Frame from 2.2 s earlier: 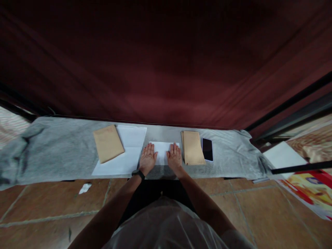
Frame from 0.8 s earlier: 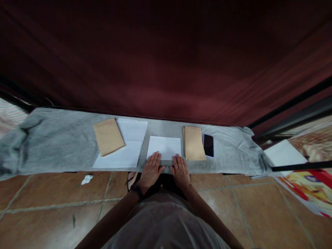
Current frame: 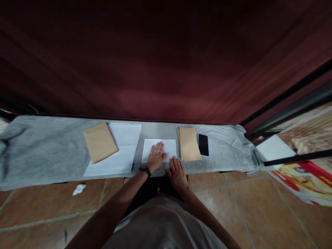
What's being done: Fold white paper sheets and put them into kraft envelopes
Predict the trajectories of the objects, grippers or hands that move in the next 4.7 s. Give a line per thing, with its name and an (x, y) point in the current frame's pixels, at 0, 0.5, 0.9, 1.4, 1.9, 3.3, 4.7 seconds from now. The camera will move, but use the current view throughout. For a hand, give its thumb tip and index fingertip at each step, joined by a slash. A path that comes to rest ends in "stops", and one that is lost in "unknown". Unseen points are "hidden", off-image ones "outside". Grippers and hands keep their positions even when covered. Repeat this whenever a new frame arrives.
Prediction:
left hand: (166, 154)/(164, 145) (163, 157)/(164, 148) (162, 166)/(164, 158) (160, 164)/(159, 154) (151, 160)/(147, 150) (150, 152)/(147, 152) (161, 166)/(166, 157)
right hand: (168, 171)/(171, 160) (169, 171)/(171, 160) (162, 162)/(162, 153) (162, 152)/(162, 145) (164, 156)/(168, 148) (167, 170)/(170, 159) (168, 170)/(164, 160)

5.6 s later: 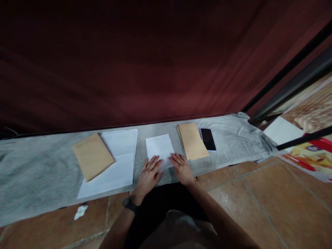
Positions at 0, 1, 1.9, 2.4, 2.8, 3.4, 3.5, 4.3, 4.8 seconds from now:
left hand: (159, 172)/(163, 161) (157, 172)/(163, 167) (160, 166)/(163, 160) (159, 160)/(157, 150) (158, 173)/(161, 164) (154, 171)/(156, 167) (154, 173)/(156, 168) (149, 172)/(155, 167) (150, 166)/(150, 167)
right hand: (176, 167)/(168, 159) (158, 149)/(155, 142) (169, 172)/(164, 164) (167, 172)/(164, 166) (167, 172)/(164, 166) (173, 168)/(167, 166) (173, 168)/(169, 167) (175, 166)/(170, 164) (173, 161)/(172, 163)

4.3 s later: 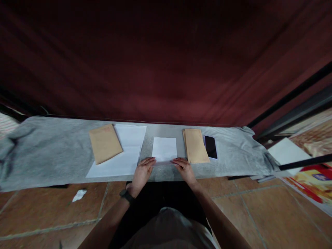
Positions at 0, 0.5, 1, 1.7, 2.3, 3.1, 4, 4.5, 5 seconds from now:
left hand: (152, 166)/(157, 163) (153, 162)/(153, 162) (153, 157)/(152, 159) (153, 150)/(153, 152) (155, 147)/(152, 148) (155, 145)/(152, 145) (162, 155)/(162, 148) (162, 160)/(161, 150) (160, 158)/(158, 149)
right hand: (176, 166)/(171, 163) (175, 160)/(174, 163) (175, 158)/(175, 154) (175, 152)/(176, 145) (174, 149)/(174, 144) (165, 157)/(164, 150) (164, 155)/(163, 146) (171, 154)/(173, 146) (167, 157)/(169, 148)

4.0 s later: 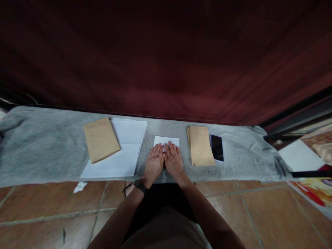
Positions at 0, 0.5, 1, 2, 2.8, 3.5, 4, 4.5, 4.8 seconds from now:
left hand: (163, 155)/(163, 146) (163, 160)/(162, 149) (161, 158)/(160, 147) (163, 148)/(161, 138) (162, 153)/(158, 144) (157, 150)/(157, 148) (157, 144)/(159, 144) (157, 152)/(150, 140) (154, 145)/(148, 133)
right hand: (166, 154)/(165, 145) (173, 154)/(176, 145) (169, 157)/(171, 147) (170, 148)/(175, 140) (172, 148)/(177, 140) (172, 148)/(177, 140) (170, 146)/(167, 139) (176, 146)/(176, 145) (177, 149)/(178, 148)

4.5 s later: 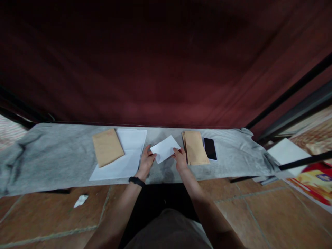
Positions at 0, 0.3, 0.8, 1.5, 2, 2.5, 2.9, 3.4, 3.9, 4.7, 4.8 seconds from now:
left hand: (157, 155)/(151, 146) (154, 149)/(148, 139) (162, 155)/(163, 148) (162, 155)/(159, 147) (166, 155)/(165, 147) (166, 157)/(164, 148) (162, 155)/(164, 147) (161, 152)/(158, 144) (163, 155)/(162, 146) (161, 152)/(158, 145) (161, 153)/(158, 145)
right hand: (173, 148)/(173, 148) (175, 152)/(175, 151) (175, 153)/(176, 152) (167, 153)/(168, 145) (171, 151)/(171, 144) (172, 147)/(170, 142) (165, 153)/(165, 147) (169, 153)/(172, 145) (169, 151)/(171, 145) (170, 154)/(172, 146) (171, 155)/(173, 147)

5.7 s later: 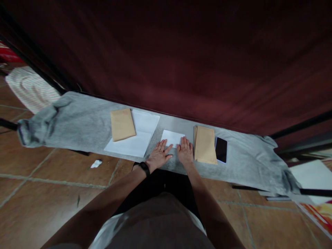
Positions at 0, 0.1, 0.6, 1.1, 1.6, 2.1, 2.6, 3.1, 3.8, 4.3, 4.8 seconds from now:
left hand: (171, 156)/(171, 145) (171, 156)/(172, 145) (168, 154)/(170, 144) (178, 147)/(180, 140) (169, 141)/(169, 132) (171, 142)/(169, 133) (172, 142)/(169, 133) (181, 144)/(182, 139) (182, 143)/(184, 136) (170, 151)/(170, 141) (166, 151)/(167, 142)
right hand: (179, 146)/(182, 138) (178, 146)/(182, 138) (176, 154)/(178, 146) (177, 155)/(178, 147) (177, 154)/(179, 146) (177, 141)/(178, 135) (176, 150)/(179, 142) (176, 153)/(180, 145) (176, 153)/(179, 145) (176, 153)/(179, 145) (173, 151)/(176, 143)

